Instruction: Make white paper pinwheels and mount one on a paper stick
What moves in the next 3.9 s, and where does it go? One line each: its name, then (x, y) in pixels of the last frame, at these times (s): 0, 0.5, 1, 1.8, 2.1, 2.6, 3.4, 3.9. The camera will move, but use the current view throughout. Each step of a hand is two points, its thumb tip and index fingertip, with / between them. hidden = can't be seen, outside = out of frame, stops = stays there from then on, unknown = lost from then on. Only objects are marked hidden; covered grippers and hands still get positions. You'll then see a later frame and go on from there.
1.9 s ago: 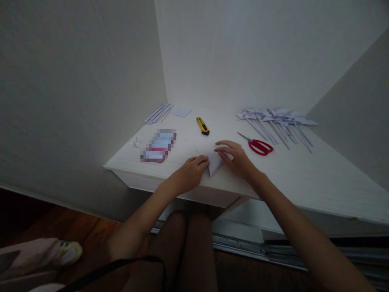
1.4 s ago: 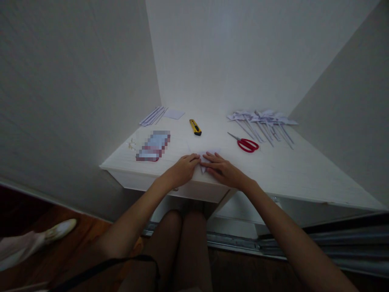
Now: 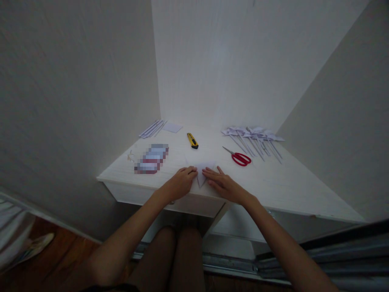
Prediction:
right hand: (208, 184)/(199, 174) (210, 183)/(201, 173) (215, 177)/(208, 167) (206, 183)/(201, 170) (202, 196)/(194, 180) (207, 189)/(198, 175) (209, 179)/(205, 172) (209, 187)/(200, 179)

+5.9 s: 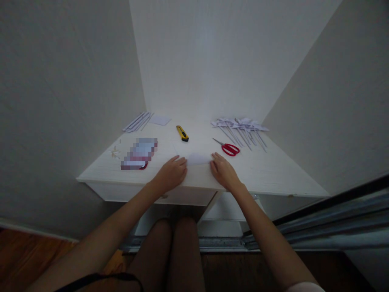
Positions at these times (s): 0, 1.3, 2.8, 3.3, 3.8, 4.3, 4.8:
folded white paper triangle: (198, 160) (200, 166) (191, 119) (193, 121) (194, 122) (192, 118) (193, 123)
red-handled scissors: (227, 148) (227, 146) (207, 141) (206, 141) (206, 142) (206, 143) (218, 132)
left hand: (187, 169)/(188, 167) (196, 166)/(197, 162) (193, 124)/(192, 110) (193, 128)/(196, 114) (195, 128)/(196, 113) (195, 127)/(196, 110) (194, 126)/(200, 114)
right hand: (211, 162)/(209, 158) (226, 149)/(227, 153) (213, 135)/(198, 145) (210, 136)/(196, 146) (209, 137)/(197, 147) (210, 137)/(197, 148) (209, 128)/(209, 133)

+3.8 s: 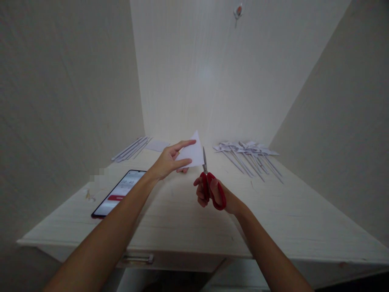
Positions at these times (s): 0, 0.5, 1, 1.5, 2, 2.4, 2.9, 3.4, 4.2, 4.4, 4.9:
folded white paper triangle: (193, 152) (190, 149) (190, 156) (203, 165) (204, 154) (208, 155) (205, 151) (202, 155) (183, 143) stops
red-handled scissors: (208, 180) (208, 181) (223, 165) (232, 153) (238, 155) (226, 160) (228, 156) (227, 159) (200, 174) stops
left hand: (193, 161)/(195, 142) (193, 160)/(195, 138) (191, 160)/(200, 143) (202, 163)/(211, 158) (193, 157)/(196, 152) (202, 176)/(209, 168) (198, 155)/(197, 162) (207, 169)/(204, 178) (195, 154)/(193, 165) stops
right hand: (213, 176)/(197, 186) (214, 176)/(197, 188) (211, 162)/(211, 166) (215, 155)/(224, 152) (223, 151)/(230, 153) (208, 162)/(218, 160) (210, 159)/(220, 157) (208, 162)/(218, 159) (197, 170)/(192, 182) (197, 170)/(193, 181) (195, 172)/(194, 182)

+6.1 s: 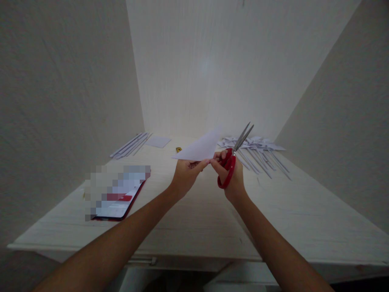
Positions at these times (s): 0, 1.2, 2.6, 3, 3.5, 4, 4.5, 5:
folded white paper triangle: (201, 148) (191, 142) (192, 144) (191, 142) stops
red-handled scissors: (231, 159) (208, 173) stops
left hand: (211, 160)/(210, 164) (201, 152)/(200, 153) (200, 153)/(202, 152) (200, 153)/(201, 152) stops
right hand: (210, 159)/(223, 159) (204, 166)/(198, 178) (203, 166)/(202, 183) stops

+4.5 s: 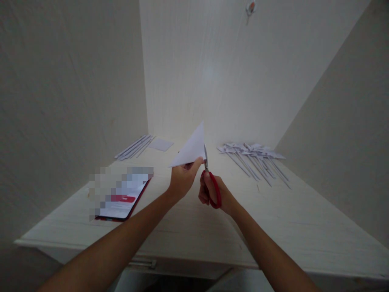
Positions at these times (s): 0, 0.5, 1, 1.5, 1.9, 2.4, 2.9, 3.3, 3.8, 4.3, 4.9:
folded white paper triangle: (192, 149) (192, 150) (192, 150) (194, 147) (206, 154) (210, 159) (201, 167) (196, 160) (189, 154) (189, 155) (191, 157)
red-handled scissors: (209, 178) (209, 177) (210, 177) (214, 174) (230, 165) (233, 165) (221, 171) (218, 171) (214, 185) stops
left hand: (202, 158)/(202, 158) (202, 158)/(201, 158) (202, 158)/(201, 159) (204, 157)/(203, 159) (213, 167)/(211, 165) (193, 147)/(203, 153) (206, 169)/(208, 171) (199, 161)/(202, 158) (193, 157)/(194, 155) (194, 157)/(195, 155) (194, 159)/(197, 156)
right hand: (206, 170)/(204, 190) (205, 171)/(204, 188) (203, 172)/(202, 188) (209, 168)/(206, 184) (217, 163)/(215, 168) (217, 165)/(222, 168) (206, 176)/(213, 178) (209, 174)/(210, 178) (218, 188)/(206, 195) (220, 189)/(205, 196) (222, 184)/(203, 195)

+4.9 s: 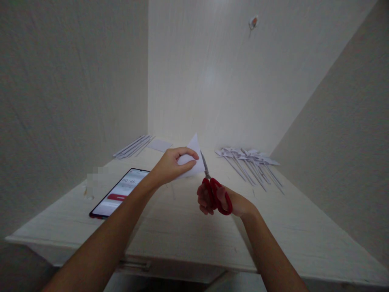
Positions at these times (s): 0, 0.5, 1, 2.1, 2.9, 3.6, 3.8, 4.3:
folded white paper triangle: (191, 159) (191, 158) (191, 158) (191, 158) (189, 156) (193, 161) (193, 163) (199, 172)
red-handled scissors: (212, 187) (211, 184) (211, 185) (211, 184) (224, 168) (219, 186) stops
left hand: (195, 161)/(197, 158) (195, 160)/(198, 156) (195, 160)/(199, 155) (194, 160)/(199, 155) (193, 158)/(197, 153) (196, 163)/(201, 160) (198, 167)/(201, 163) (204, 174)/(209, 171)
right hand: (221, 186)/(201, 197) (219, 182)/(200, 195) (218, 181)/(202, 195) (211, 181)/(207, 197) (218, 170)/(221, 167) (228, 176)/(209, 195) (227, 180)/(210, 203) (221, 178)/(208, 200)

